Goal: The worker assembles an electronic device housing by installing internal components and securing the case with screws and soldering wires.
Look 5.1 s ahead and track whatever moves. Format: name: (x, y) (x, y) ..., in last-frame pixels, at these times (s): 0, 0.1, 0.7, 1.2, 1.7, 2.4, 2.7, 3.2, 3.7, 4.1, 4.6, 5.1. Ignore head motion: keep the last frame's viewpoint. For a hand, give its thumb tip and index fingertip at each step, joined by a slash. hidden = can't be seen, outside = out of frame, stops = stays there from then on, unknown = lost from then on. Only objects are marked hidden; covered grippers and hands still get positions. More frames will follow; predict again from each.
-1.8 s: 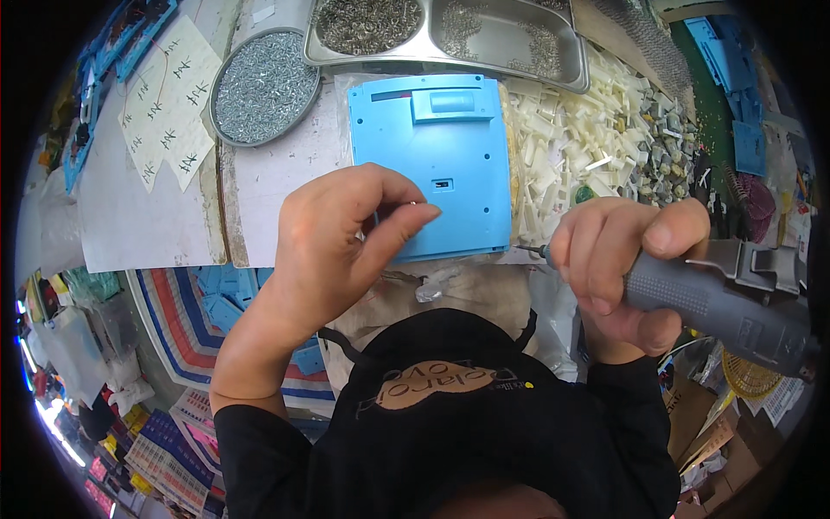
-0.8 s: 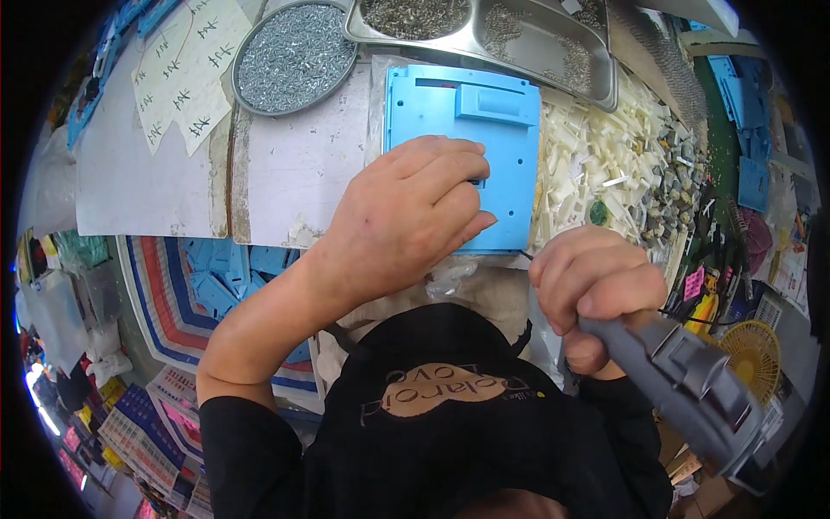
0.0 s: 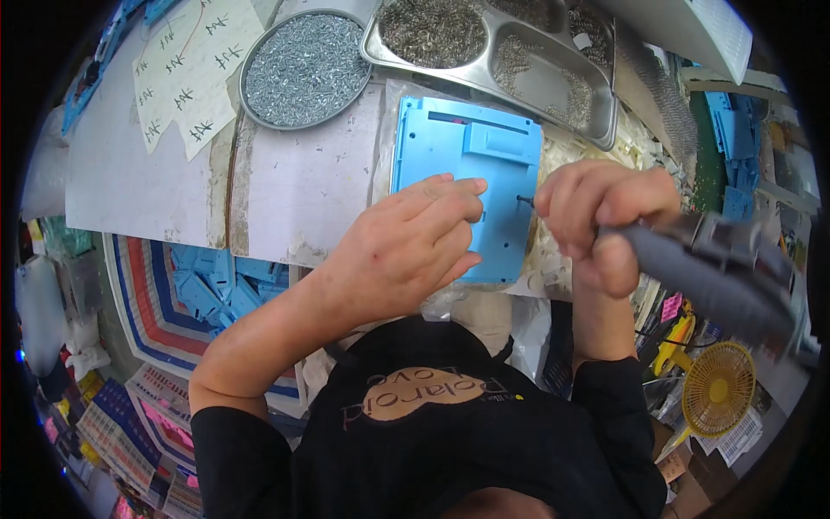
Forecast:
gray electric screwdriver: (681, 266) (671, 286) (651, 359) (717, 132) (742, 142) (760, 193) (776, 307) (765, 346) (771, 330) (771, 197) (697, 128) (686, 49)
left hand: (468, 261)/(452, 242) (467, 259)/(451, 243) (457, 255)/(432, 246) (450, 202)/(438, 196) (519, 109)/(502, 95) (527, 105)/(513, 85) (538, 201)/(535, 233) (532, 210)/(539, 240) (535, 239)/(531, 270) (468, 207)/(470, 194) (462, 222)/(464, 209) (431, 213)/(430, 196)
right hand: (595, 271)/(618, 221) (568, 269)/(596, 221) (547, 362)/(559, 293) (653, 109)/(625, 36) (712, 137)/(681, 48) (769, 215)/(761, 115) (762, 387)/(810, 299) (730, 431)/(779, 354) (749, 423)/(785, 356) (761, 219)/(753, 122) (584, 102)/(589, 82) (727, 140)/outside

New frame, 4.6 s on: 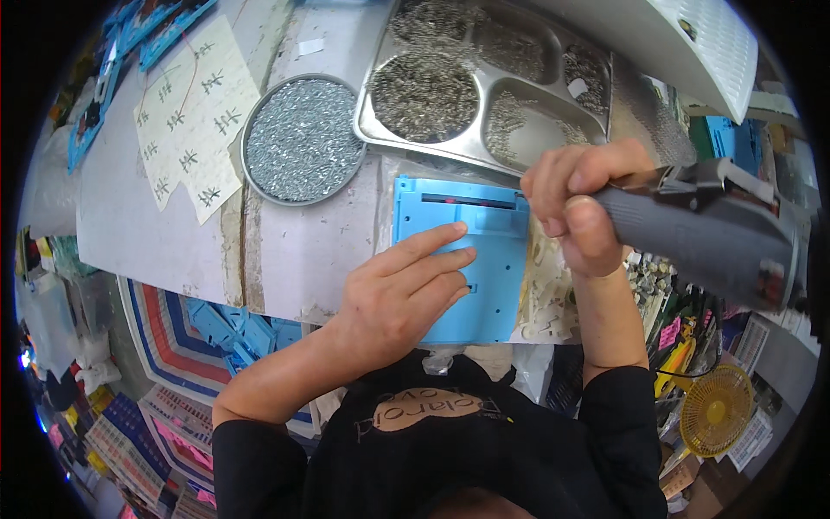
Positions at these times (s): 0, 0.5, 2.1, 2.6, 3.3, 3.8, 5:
gray electric screwdriver: (681, 227) (657, 247) (660, 186) (551, 366) (574, 181) (558, 137) (495, 448)
left hand: (457, 291)/(458, 282) (428, 288)/(426, 278) (445, 307)/(446, 300) (412, 273)/(414, 268) (379, 255)/(355, 256) (441, 298)/(420, 299) (299, 154)/(291, 140)
right hand: (565, 211)/(576, 172) (674, 323)/(633, 98) (649, 241)/(609, 102) (557, 474)/(548, 349) (528, 210)/(462, 84) (389, 181)/(417, 149) (394, 432)/(397, 344)

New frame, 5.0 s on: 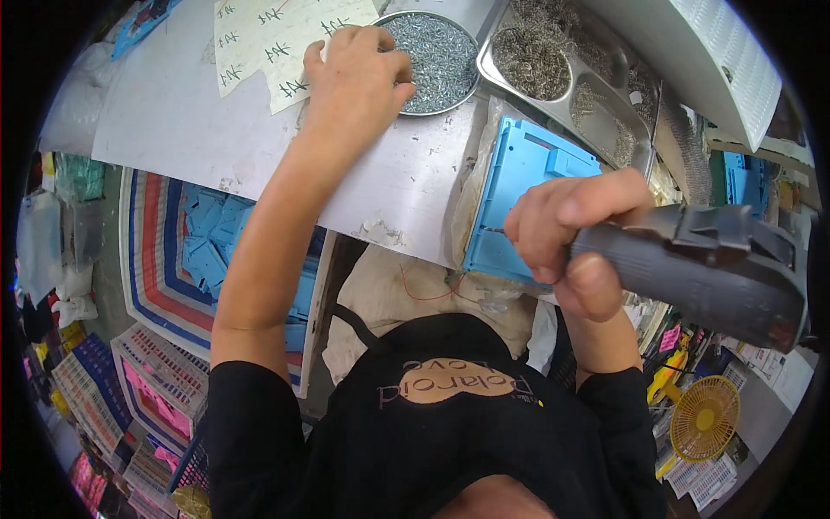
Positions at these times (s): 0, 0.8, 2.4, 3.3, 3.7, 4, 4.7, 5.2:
gray electric screwdriver: (674, 266) (696, 302) (698, 235) (741, 274) (749, 269) (742, 263) (738, 69) (738, 69)
closed blue plastic housing: (529, 201) (529, 201) (529, 201) (202, 271) hidden hidden hidden hidden
open blue housing with circuit board: hidden hidden hidden outside outside outside hidden (558, 219)
left hand: (403, 77)/(400, 62) (484, 259)/(493, 238) (533, 242)/(562, 215) (190, 284)/(195, 287) (182, 193)/(170, 193) outside unknown
right hand: (581, 273)/(571, 200) (675, 367)/(682, 269) (668, 210)/(678, 173) (737, 287)/(742, 226) (737, 276)/(731, 207) (737, 272)/(724, 195) (708, 284)/(758, 267) (587, 206)/(572, 162)

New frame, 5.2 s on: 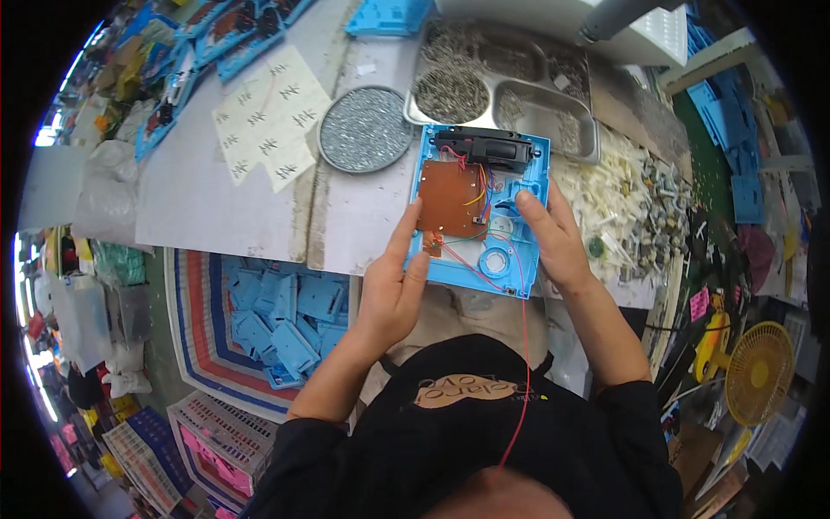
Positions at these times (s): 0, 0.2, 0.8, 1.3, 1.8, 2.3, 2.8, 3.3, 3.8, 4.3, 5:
small round black speaker: hidden hidden hidden hidden hidden hidden hidden hidden (538, 234) (509, 253) (509, 253)
left hand: (426, 255)/(405, 197) (460, 289)/(431, 215) (474, 286)/(469, 225) (462, 300)/(470, 288) (431, 339)/(434, 326) (445, 291)/(445, 279) (445, 300)/(445, 289) (452, 292)/(449, 280) (437, 292)/(440, 276) (439, 296)/(444, 279) (433, 300)/(438, 283)
right hand: (517, 193)/(505, 163) (530, 210)/(537, 176) (531, 288)/(557, 206) (498, 295)/(494, 268) (451, 291)/(454, 273) (669, 58)/(664, 59) outside (705, 17)/(709, 11) (548, 231)/(550, 217) (524, 255)/(521, 245) (583, 307)/(590, 281)

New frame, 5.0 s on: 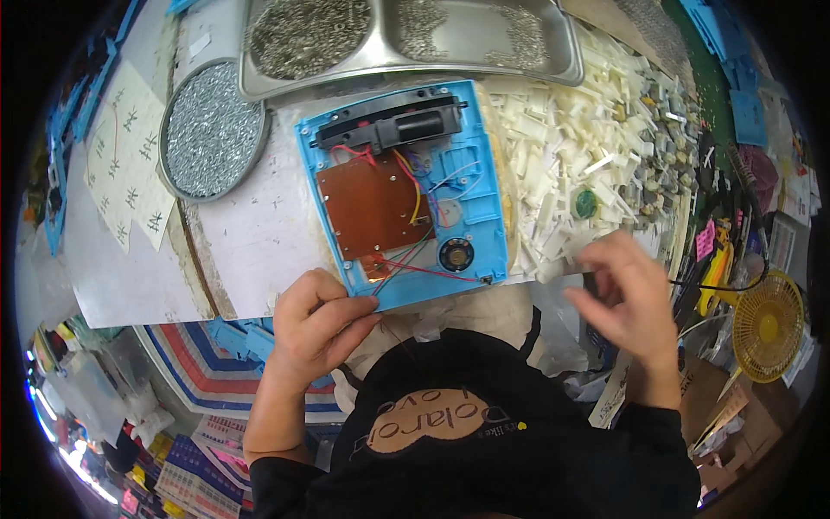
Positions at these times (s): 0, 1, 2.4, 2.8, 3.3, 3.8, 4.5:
white plastic plunger piece: hidden (531, 240) hidden hidden (563, 217) (539, 291) (621, 280)
small metal coil spring: hidden hidden hidden (343, 228) (468, 290) (495, 292) (584, 298)
left hand: (374, 316)/(371, 303) (365, 337)/(364, 311) outside/(441, 27) (347, 233)/(337, 221) (447, 296)/(474, 279) (473, 297)/(490, 283) (455, 179)/(455, 163)
right hand: (576, 290)/(584, 260) (546, 249)/(541, 229) (524, 24)/outside (546, 262)/(542, 237) (597, 231)/(586, 221) (581, 286)/(565, 278) (619, 315)/(611, 256)

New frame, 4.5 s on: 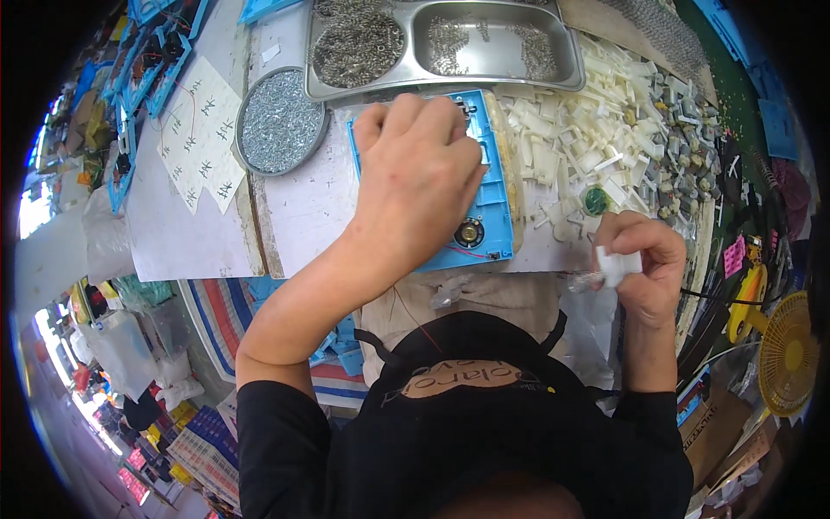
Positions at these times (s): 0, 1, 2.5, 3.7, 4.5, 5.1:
white plastic plunger piece: (617, 265) (598, 270) (476, 195) stops
small metal coil spring: (580, 279) (556, 282) hidden hidden hidden hidden
small gray plastic button: hidden hidden hidden hidden (621, 219) (678, 247)
left hand: (472, 172)/(470, 158) (477, 188)/(482, 179) (434, 205)/(425, 194) (414, 230)/(414, 221) (625, 228)/(602, 209) (643, 45)/(632, 35)
right hand: (613, 298)/(607, 241) (599, 303)/(596, 247) (512, 208)/(498, 182) (719, 99)/(718, 92) (630, 238)/(645, 210) (677, 257)/(690, 227)

